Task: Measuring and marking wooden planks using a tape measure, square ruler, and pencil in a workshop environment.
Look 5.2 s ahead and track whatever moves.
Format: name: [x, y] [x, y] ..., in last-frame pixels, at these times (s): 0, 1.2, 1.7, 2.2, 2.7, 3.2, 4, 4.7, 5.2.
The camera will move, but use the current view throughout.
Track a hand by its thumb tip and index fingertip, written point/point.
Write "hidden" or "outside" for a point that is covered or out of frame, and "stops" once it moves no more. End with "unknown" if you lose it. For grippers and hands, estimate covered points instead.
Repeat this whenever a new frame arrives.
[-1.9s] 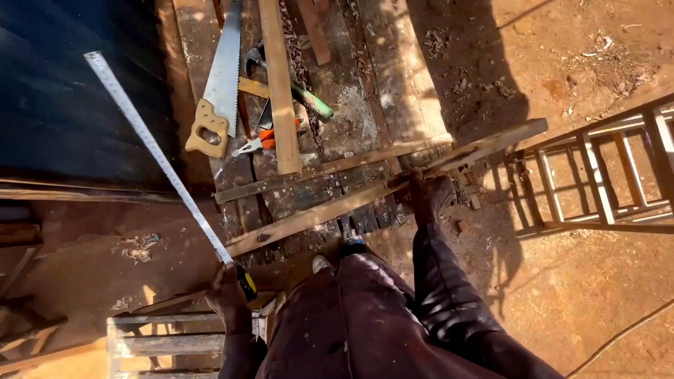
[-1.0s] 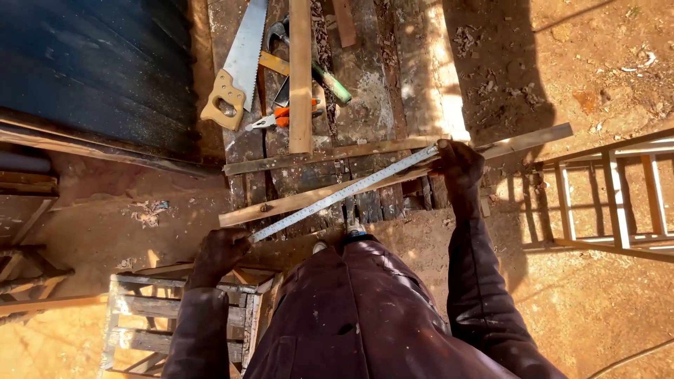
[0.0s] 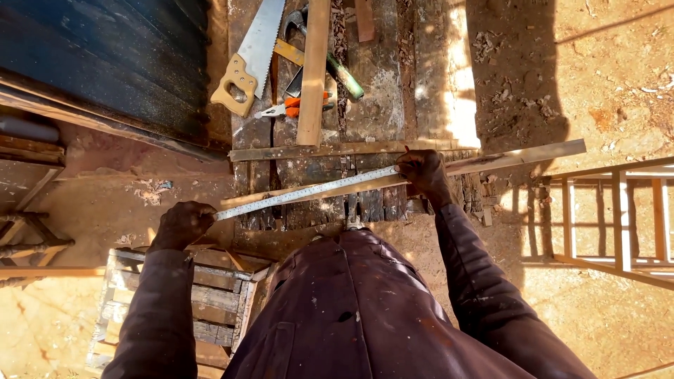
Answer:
tape measure: [305, 193] [292, 188] [288, 187] [301, 187] [301, 186] [299, 186] [288, 188] stops
red pencil: hidden [385, 163] [371, 174] [381, 182] [376, 182] [376, 181] [376, 184] [368, 184] [373, 188]
left hand: [211, 216]/[217, 216] [214, 204]/[223, 200] [213, 204]/[224, 200] [216, 203]/[225, 199] [217, 204]/[224, 201] [217, 204]/[223, 199] [212, 204]/[218, 202] [207, 203]/[215, 202] [209, 201]/[219, 197]
right hand: [396, 165]/[394, 159] [388, 163]/[376, 166] [372, 171]/[367, 168] [367, 178]/[364, 176] [363, 178]/[364, 175] [361, 177]/[362, 176] [363, 175]/[362, 175] [363, 174]/[363, 170] [368, 172]/[368, 168]

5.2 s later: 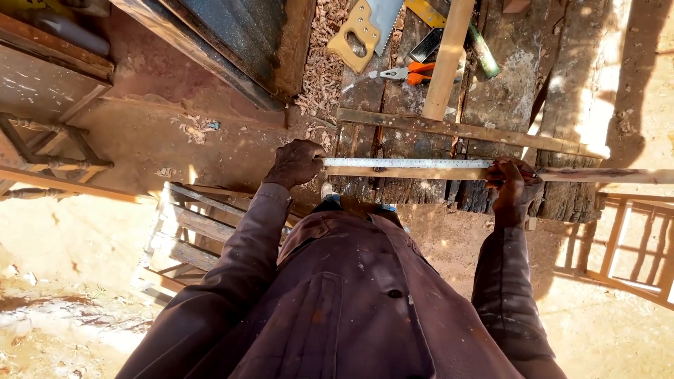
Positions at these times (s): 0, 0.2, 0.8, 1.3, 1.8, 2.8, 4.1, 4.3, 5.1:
tape measure: [403, 163] [402, 164] [415, 166] stops
left hand: [321, 160]/[327, 157] [319, 163]/[324, 160] [317, 163]/[323, 163] [318, 161]/[322, 166] [316, 162]/[322, 159] [319, 163]/[324, 160] [315, 165]/[315, 171] [315, 166]/[314, 171] [319, 165]/[323, 163]
right hand: [502, 163]/[500, 159] [501, 163]/[499, 160] [564, 180]/[549, 171] [525, 164]/[532, 156] [519, 165]/[525, 159] [522, 166]/[526, 160] [523, 164]/[523, 158] [523, 164]/[524, 158] [531, 168]/[529, 159]

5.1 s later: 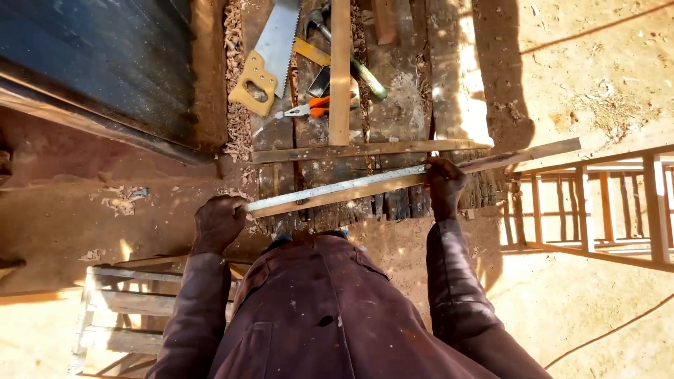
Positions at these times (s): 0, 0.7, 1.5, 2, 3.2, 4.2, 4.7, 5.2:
tape measure: [335, 188] [341, 186] [344, 187] [341, 188] [344, 185] [342, 187] [348, 183] [340, 186]
red pencil: hidden hidden hidden hidden hidden hidden [323, 189] [298, 196]
right hand: [433, 167]/[429, 159] [430, 164]/[426, 160] [431, 166]/[428, 162] [427, 165]/[426, 161] [430, 164]/[430, 159] [434, 161]/[434, 155] [318, 189]/[311, 190] [292, 199]/[288, 198]

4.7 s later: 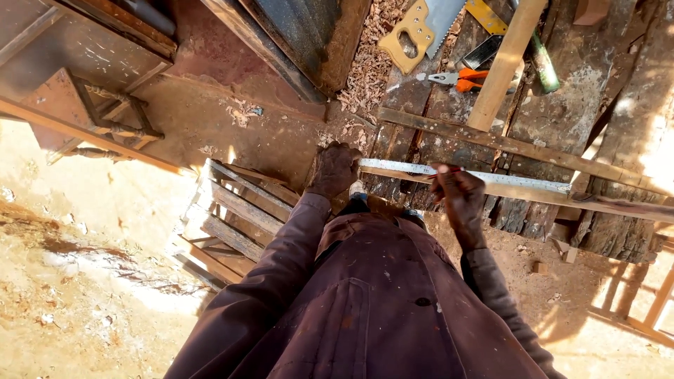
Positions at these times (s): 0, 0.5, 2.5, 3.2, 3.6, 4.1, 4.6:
tape measure: [469, 175] [462, 175] hidden [526, 194] [534, 193] [551, 199] [514, 178]
red pencil: [448, 172] [417, 168] hidden [610, 205] [613, 195] [617, 200] [552, 204]
right hand: [443, 170]/[434, 168] [410, 170]/[406, 167] [580, 188]/[564, 193] [591, 201]/[595, 195] [588, 196]/[585, 188] [591, 194]/[591, 189] [521, 204]/[496, 213]

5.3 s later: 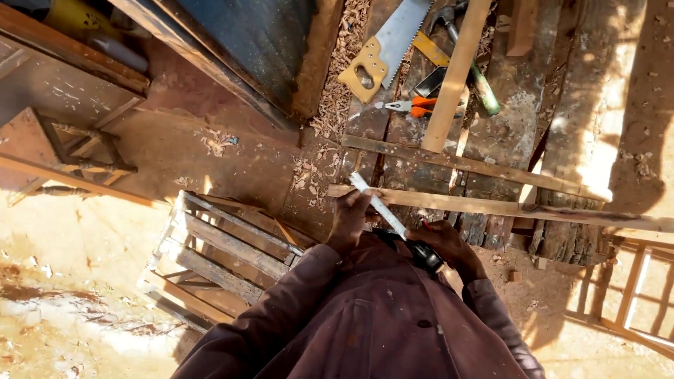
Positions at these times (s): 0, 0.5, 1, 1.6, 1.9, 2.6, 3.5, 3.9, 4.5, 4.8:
tape measure: [392, 220] [383, 218] [416, 214] [461, 202] [456, 201] [458, 203] [455, 203] [470, 204] [464, 206] [463, 203]
red pencil: [425, 223] [430, 218] [495, 217] [573, 195] [561, 196] [558, 191] [552, 190] [577, 193] [562, 191] [559, 188]
left hand: [371, 192]/[378, 197] [339, 193]/[348, 206] [345, 188]/[359, 198] [357, 182]/[367, 195] [356, 185]/[364, 198] [358, 186]/[366, 198] [354, 186]/[365, 199] [354, 189]/[354, 196] [359, 189]/[371, 201] [355, 189]/[368, 199]
right hand: [403, 233]/[413, 244] [416, 234]/[426, 238] [478, 237]/[487, 237] [559, 216]/[575, 208] [552, 216]/[567, 200] [549, 215]/[566, 197] [547, 214]/[569, 201] [561, 216]/[588, 212] [556, 217]/[571, 206] [550, 217]/[567, 205]

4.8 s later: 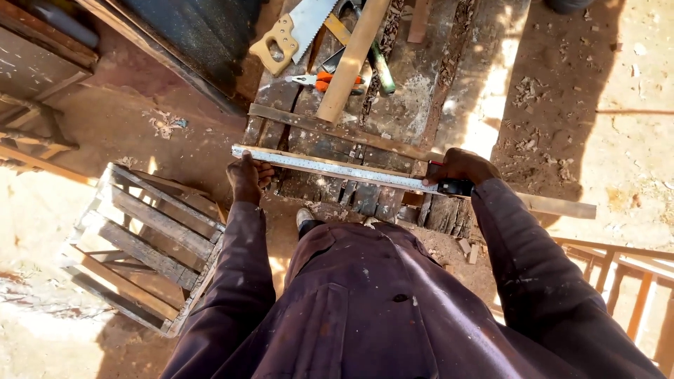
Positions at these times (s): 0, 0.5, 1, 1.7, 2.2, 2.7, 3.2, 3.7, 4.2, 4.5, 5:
tape measure: [348, 172] [346, 173] [340, 172] [350, 193] [338, 188] [420, 185] [481, 202] [468, 192] [472, 185] stops
red pencil: [435, 163] [435, 164] [435, 166] [460, 216] [417, 213] [426, 199] [571, 223] [557, 212] [553, 210] [547, 209] [543, 210]
left hand: [245, 152]/[259, 163] [245, 153]/[259, 164] [247, 152]/[261, 163] [248, 154]/[259, 165] [260, 145]/[268, 154] [416, 204]/[411, 202] [371, 200]/[367, 194] [358, 179]/[354, 174] [354, 167]/[349, 161] stops
right hand: [424, 189]/[444, 181] [423, 190]/[445, 181] [424, 185]/[445, 172] [450, 231]/[451, 232] [404, 230]/[416, 233] [406, 195]/[411, 210] [553, 206]/[548, 216] [539, 198]/[529, 204] [535, 196]/[524, 209] [533, 196]/[519, 211] [533, 196]/[517, 211]

